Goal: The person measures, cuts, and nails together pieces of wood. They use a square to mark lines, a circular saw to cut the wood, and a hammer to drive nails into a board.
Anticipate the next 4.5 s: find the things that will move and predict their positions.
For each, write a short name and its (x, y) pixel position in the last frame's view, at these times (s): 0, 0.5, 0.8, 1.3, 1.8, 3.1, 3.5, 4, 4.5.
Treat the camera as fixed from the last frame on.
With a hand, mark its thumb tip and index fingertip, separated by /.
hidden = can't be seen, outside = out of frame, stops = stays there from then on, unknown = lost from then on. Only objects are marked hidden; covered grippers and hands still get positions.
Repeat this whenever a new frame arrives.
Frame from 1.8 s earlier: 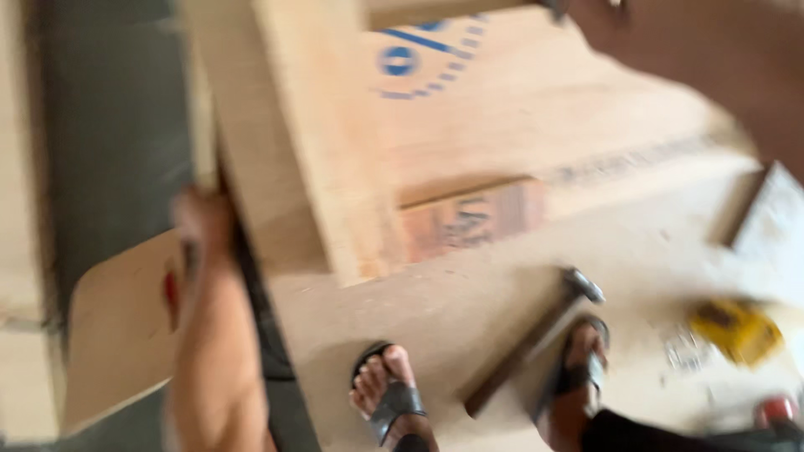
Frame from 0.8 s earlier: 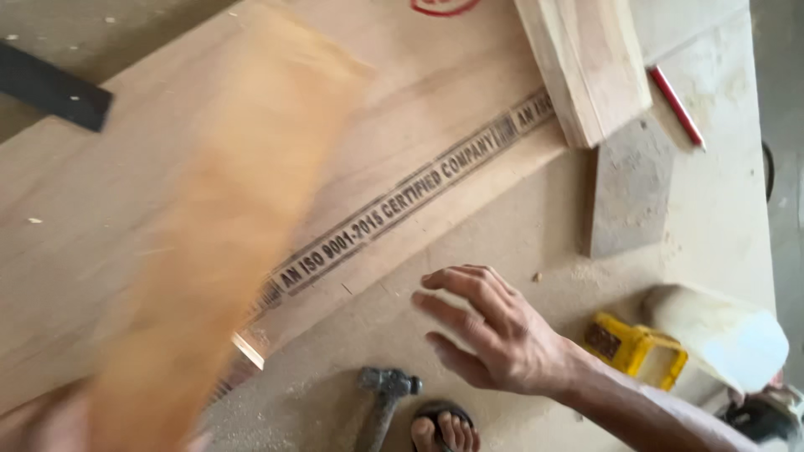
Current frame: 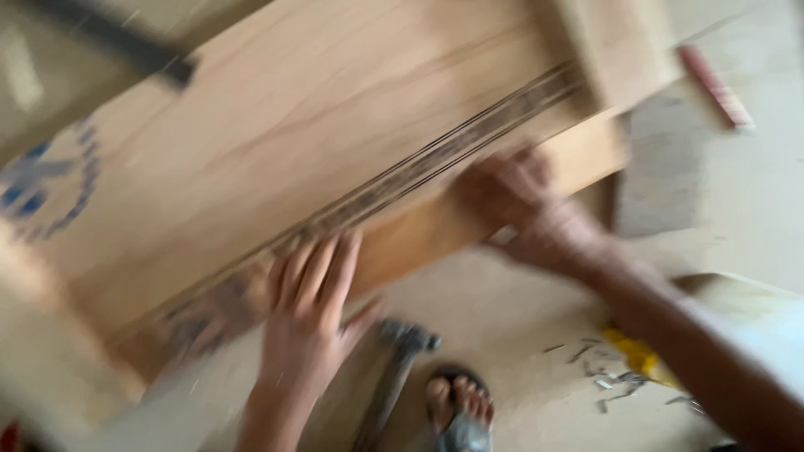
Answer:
long plywood strip: (471, 211) (474, 187) (456, 191) (449, 191) (445, 183) (460, 197) (460, 190) (428, 178) (444, 175)
left hand: (372, 309)/(340, 241) (343, 303)/(273, 234) (332, 299)/(283, 246) (330, 297)/(283, 248) (322, 285)/(267, 231) (316, 272)/(281, 224) (316, 274)/(277, 224) (317, 271)/(264, 224) (315, 271)/(267, 223)
right hand: (480, 251)/(454, 197) (503, 213)/(488, 147) (488, 214)/(473, 153) (479, 216)/(455, 153) (471, 215)/(447, 173) (397, 256)/(368, 227) (395, 247)/(369, 212) (479, 190)/(458, 166) (577, 164)/(561, 135)

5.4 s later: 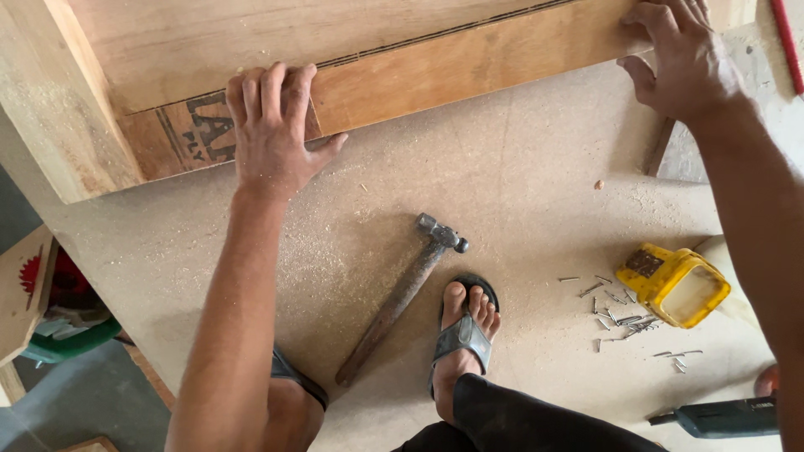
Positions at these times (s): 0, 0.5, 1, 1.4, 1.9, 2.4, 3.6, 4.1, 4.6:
long plywood strip: (490, 60) (494, 55) (494, 77) (450, 145) (426, 164) (438, 122) (438, 122) (438, 122) (403, 139)
ball-peen hammer: (398, 299) (398, 299) (398, 299) (398, 299) (472, 303) (598, 425) hidden outside outside
yellow glue tub: (675, 284) (675, 284) (675, 284) (675, 284) (675, 284) (675, 284) (651, 215) hidden hidden
grey board offcut: (710, 126) (710, 126) (710, 126) (710, 126) (710, 126) hidden hidden (719, 196) hidden
left hand: (341, 143)/(308, 69) (337, 142)/(308, 69) (339, 165)/(309, 92) (304, 231)/(294, 178) (452, 244)/(445, 237) (608, 303)/(604, 279) (600, 218)/(607, 214) (635, 173)/(645, 164) (465, 177)/(488, 123)
right hand: (624, 59)/(641, 29) (612, 62)/(642, 8) unknown

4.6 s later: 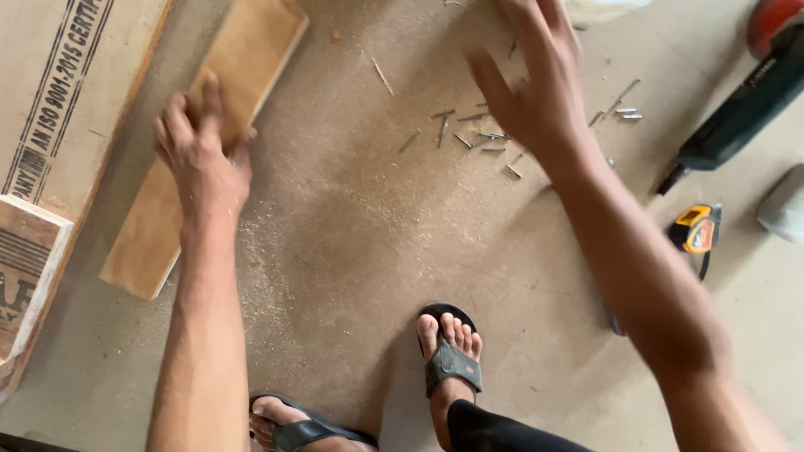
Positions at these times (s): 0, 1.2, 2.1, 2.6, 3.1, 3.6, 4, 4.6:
long plywood strip: (205, 144) (253, 166) (253, 166) (253, 166) (253, 166) (256, 166) (247, 177) (242, 171)
ball-peen hammer: (611, 282) (567, 159) (474, 152) (411, 84) (410, 82) (412, 85) (397, 106) (624, 156)
small steel nail: hidden hidden (322, 47) (321, 51) (317, 48) (334, 58) stops
left hand: (257, 133)/(212, 76) (476, 127)/(468, 108) (331, 49)/(326, 44) (330, 52)/(327, 49) (327, 56)/(323, 53) (303, 74)/(289, 23) (296, 69)/(277, 20) (450, 102)/(420, 60)
right hand: (481, 57)/outside (542, 153)/(578, 133) (465, 156)/(495, 126) (436, 132)/(454, 120) (433, 131)/(446, 110) (431, 129)/(449, 129) (415, 131)/(432, 132) (589, 174)/(596, 177)

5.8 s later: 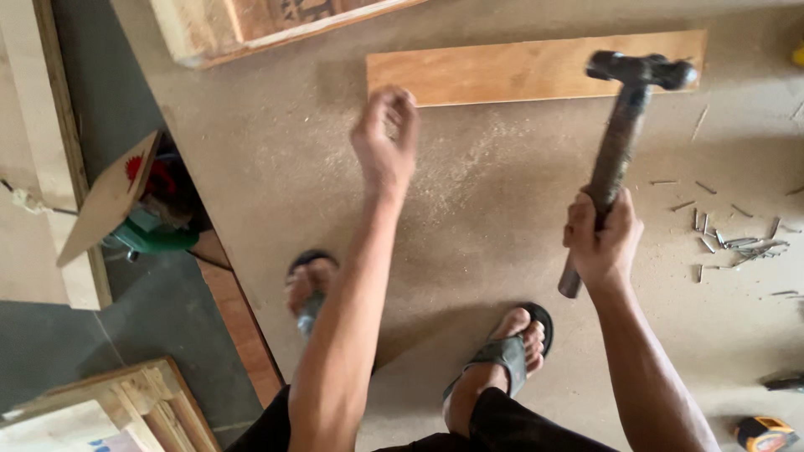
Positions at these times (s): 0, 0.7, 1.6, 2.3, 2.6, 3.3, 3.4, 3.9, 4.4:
long plywood strip: (536, 70) (536, 70) (536, 70) (492, 62) (491, 77) (495, 80) (498, 80) (517, 87) (505, 59)
ball-peen hammer: (609, 169) (531, 147) (440, 128) (444, 117) (537, 106) (430, 130) (458, 119) (642, 241) (739, 234)
small steel nail: (400, 98) (366, 74) (369, 71) (359, 77) stops
left hand: (409, 99)/(408, 95) (371, 75)/(372, 73) (377, 75)/(374, 75) (371, 89)/(356, 76) (447, 130)/(422, 87) (433, 140)/(419, 94) (428, 135)/(418, 91) (429, 141)/(407, 97) (668, 181)/(674, 162)
right hand: (587, 197)/(584, 197) (515, 178)/(522, 180) (439, 150)/(456, 147) (441, 150)/(458, 138) (473, 166)/(485, 151) (435, 162)/(449, 141) (453, 154)/(467, 149) (622, 251)/(626, 257) (718, 240)/(724, 247)

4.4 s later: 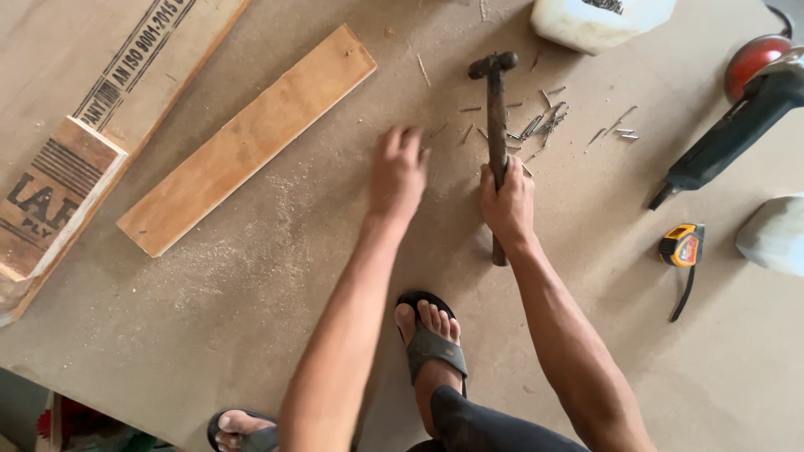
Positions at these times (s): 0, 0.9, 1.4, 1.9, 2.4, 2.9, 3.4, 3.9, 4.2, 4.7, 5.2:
ball-peen hammer: (498, 153) (477, 135) (476, 136) (387, 150) (334, 141) (366, 107) (333, 134) (408, 122) (407, 121) (404, 125) (392, 120)
small steel nail: hidden (258, 97) (254, 98) (261, 100) (263, 105) (266, 111) (266, 111) (266, 111) (265, 98) (264, 76) (270, 75)
left hand: (425, 144)/(417, 129) (260, 100)/(261, 96) (256, 98)/(256, 99) (265, 102)/(258, 102) (264, 106)/(257, 106) (257, 111)/(254, 111) (236, 126)/(230, 108) (384, 244)/(394, 239) (404, 253)/(405, 245) (268, 82)/(264, 81) (272, 79)/(267, 80)
right hand: (486, 166)/(496, 168) (464, 154)/(480, 155) (463, 155)/(478, 155) (381, 172)/(395, 168) (331, 174)/(352, 167) (350, 180)/(366, 179) (328, 162)/(344, 151) (397, 142)/(403, 148) (394, 139)/(402, 145) (395, 150)/(399, 154) (385, 149)/(391, 153)

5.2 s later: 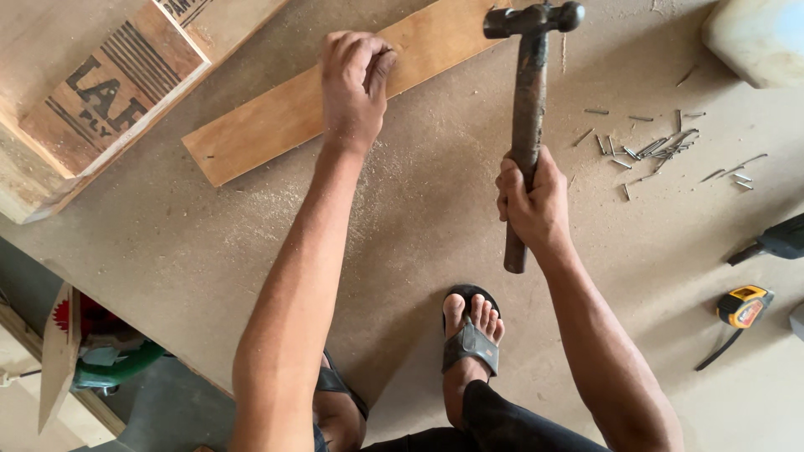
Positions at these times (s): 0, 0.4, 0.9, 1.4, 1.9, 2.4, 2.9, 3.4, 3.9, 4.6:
ball-peen hammer: (525, 132) (509, 115) (607, 132) (454, 105) (505, 146) (498, 148) (501, 143) (500, 139) (491, 121) (497, 124)
small steel nail: (393, 50) (390, 56) (390, 59) (354, 113) (322, 162) (296, 200) (344, 141) (405, 65) (401, 65) (396, 63)
left hand: (394, 54)/(387, 55) (393, 61)/(386, 56) (374, 56)/(376, 46) (343, 77)/(346, 33) (319, 93)/(315, 64) (299, 207)/(293, 201) (325, 181)/(323, 173) (408, 66)/(401, 63) (403, 65)/(396, 63) (389, 72)/(384, 60)
right hand: (509, 162)/(512, 167) (499, 151)/(513, 145) (553, 155)/(542, 157) (445, 152)/(463, 146) (488, 164)/(493, 165) (482, 165)/(485, 170) (484, 165)/(489, 171) (485, 169)/(489, 172) (501, 164)/(515, 148) (492, 155)/(508, 149)

